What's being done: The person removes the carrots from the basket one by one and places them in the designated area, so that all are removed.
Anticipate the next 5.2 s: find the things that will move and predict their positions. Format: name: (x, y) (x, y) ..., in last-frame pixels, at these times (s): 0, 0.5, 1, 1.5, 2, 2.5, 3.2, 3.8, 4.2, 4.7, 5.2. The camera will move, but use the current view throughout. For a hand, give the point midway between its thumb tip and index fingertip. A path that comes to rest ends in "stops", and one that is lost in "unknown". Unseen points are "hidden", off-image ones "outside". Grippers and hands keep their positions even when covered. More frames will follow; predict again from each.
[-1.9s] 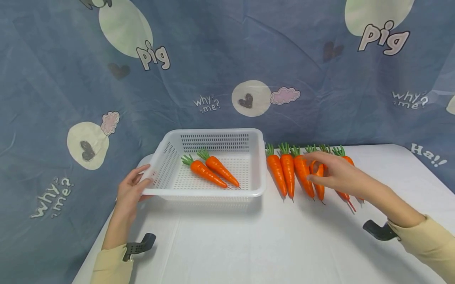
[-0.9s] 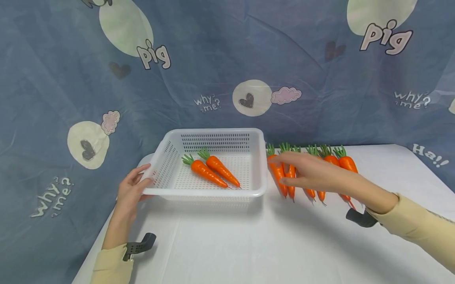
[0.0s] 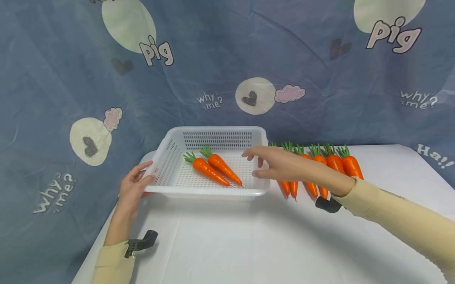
orange carrot with green top: (223, 167) (223, 167) (223, 167) (223, 167) (223, 167) (224, 168) (227, 174) (227, 176) (228, 176) (226, 171) (221, 162)
right hand: (241, 166) (229, 161) (221, 158) (215, 158) (213, 161) (214, 165) (215, 173) (213, 175) (213, 175) (210, 166) (207, 155)

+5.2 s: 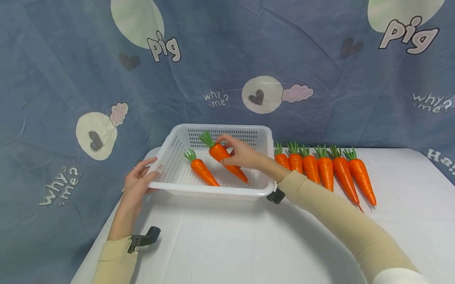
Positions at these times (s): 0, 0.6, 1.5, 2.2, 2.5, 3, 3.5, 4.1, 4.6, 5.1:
orange carrot with green top: (226, 160) (224, 146) (229, 141) (246, 143) (252, 146) (262, 150) (274, 154) (291, 158) (312, 164) (330, 171)
right hand: (212, 153) (214, 138) (222, 131) (241, 128) (248, 131) (258, 135) (268, 138) (285, 142) (304, 148) (320, 155)

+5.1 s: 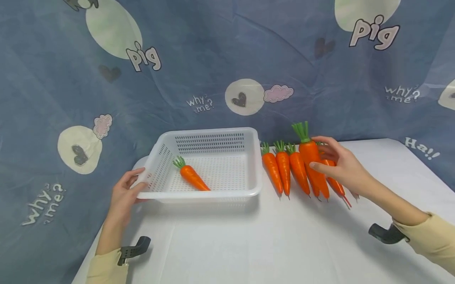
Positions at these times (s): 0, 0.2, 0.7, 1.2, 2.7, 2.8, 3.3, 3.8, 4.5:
orange carrot with green top: (314, 166) (321, 167) (335, 166) (352, 161) (363, 168) (363, 168) (363, 170) (362, 170) (359, 170)
right hand: (303, 152) (309, 153) (324, 153) (339, 149) (350, 158) (349, 158) (350, 160) (352, 158) (341, 156)

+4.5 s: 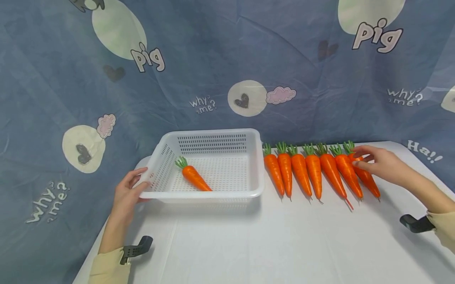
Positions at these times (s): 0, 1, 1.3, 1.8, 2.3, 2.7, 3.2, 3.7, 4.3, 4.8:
right hand: (343, 159) (294, 165) (279, 166) (250, 173) (228, 178) (213, 182) (199, 183) (191, 175) (186, 166) (187, 163)

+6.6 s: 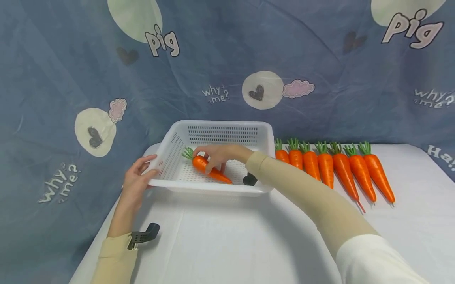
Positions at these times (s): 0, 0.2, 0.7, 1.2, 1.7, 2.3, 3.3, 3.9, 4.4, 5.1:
orange carrot with green top: (210, 169) (211, 168) (212, 161) (214, 152) (215, 143) (224, 135) (247, 141) (266, 148) (280, 155) (303, 157)
right hand: (193, 166) (194, 165) (196, 156) (198, 146) (201, 136) (210, 125) (233, 128) (251, 135) (266, 139) (290, 142)

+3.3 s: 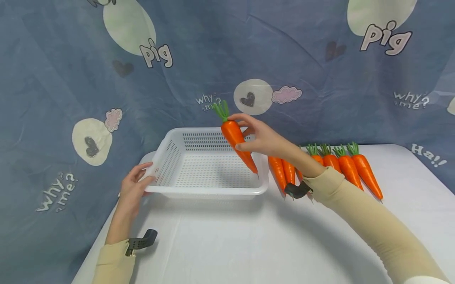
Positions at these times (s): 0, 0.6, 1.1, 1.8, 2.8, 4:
orange carrot with green top: (238, 144) (256, 150) (270, 156) (293, 158) (328, 161) (361, 166)
right hand: (226, 133) (243, 140) (257, 142) (281, 145) (315, 148) (348, 153)

